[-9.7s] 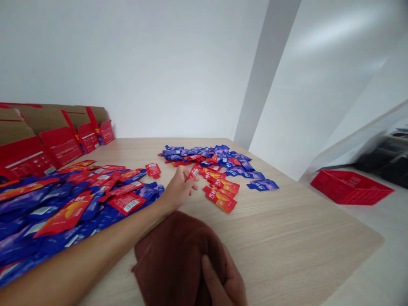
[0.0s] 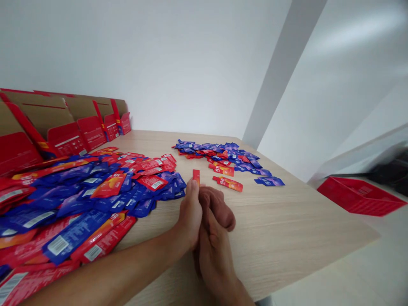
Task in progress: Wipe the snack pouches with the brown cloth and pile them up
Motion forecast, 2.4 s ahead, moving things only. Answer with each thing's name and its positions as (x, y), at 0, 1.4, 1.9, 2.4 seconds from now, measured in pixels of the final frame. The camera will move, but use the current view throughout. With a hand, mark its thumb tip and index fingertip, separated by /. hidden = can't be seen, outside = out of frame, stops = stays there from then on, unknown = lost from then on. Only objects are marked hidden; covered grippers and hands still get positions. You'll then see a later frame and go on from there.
brown cloth: (214, 217) hidden hidden (235, 226)
red snack pouch: (228, 183) (228, 183) (232, 186) (205, 181)
left hand: (196, 177)/(210, 194) (202, 176)/(205, 173) (233, 193)/(235, 185) (214, 169)/(216, 171)

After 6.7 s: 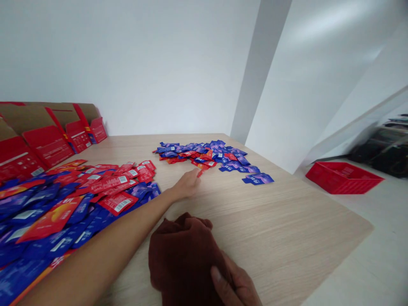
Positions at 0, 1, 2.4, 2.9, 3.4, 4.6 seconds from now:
brown cloth: (184, 259) (192, 257) (159, 282) (160, 279) (177, 269) (185, 268)
red snack pouch: (200, 170) (182, 196) hidden hidden hidden hidden
left hand: (204, 178)/(202, 179) (179, 191)/(183, 186) (146, 163)/(150, 166) (120, 179)/(114, 179) (196, 227)/(199, 201) (173, 268)/(178, 240)
right hand: (210, 262)/(195, 246) (189, 250)/(186, 229) (163, 285)/(167, 256) (161, 292)/(164, 265) (181, 265)/(184, 236) (250, 177)/(261, 181)

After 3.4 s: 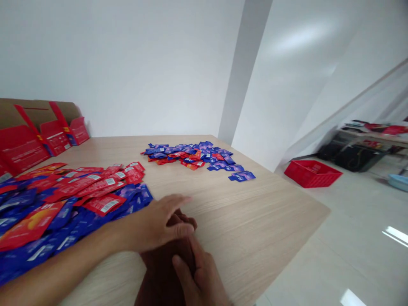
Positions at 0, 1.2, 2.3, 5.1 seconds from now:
blue snack pouch: (242, 176) (239, 181) (137, 256) (128, 181)
left hand: (185, 222)/(187, 199) (163, 261)/(167, 237) unknown
right hand: (171, 259)/(174, 233) (235, 176)/(245, 179) (116, 296)/(138, 239) (174, 160)/(176, 159)

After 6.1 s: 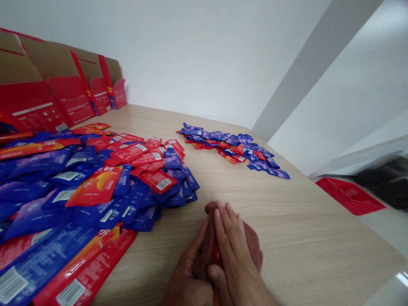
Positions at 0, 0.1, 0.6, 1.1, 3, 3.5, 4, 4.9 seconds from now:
brown cloth: (233, 245) (231, 248) (230, 258) (230, 247) hidden hidden (223, 246) hidden
red snack pouch: (216, 253) (222, 260) (265, 200) (222, 260) (137, 170) stops
blue snack pouch: hidden hidden hidden hidden hidden (227, 138) (230, 196) (233, 216)
left hand: outside/(222, 222) outside/(227, 224) (214, 287)/(215, 227) (217, 294)/(225, 229) unknown
right hand: (202, 267)/(215, 216) (214, 237)/(220, 200) (278, 183)/(287, 196) (210, 286)/(212, 235) (223, 142)/(228, 131) (226, 141)/(230, 137) (235, 188)/(235, 180) (226, 228)/(228, 195)

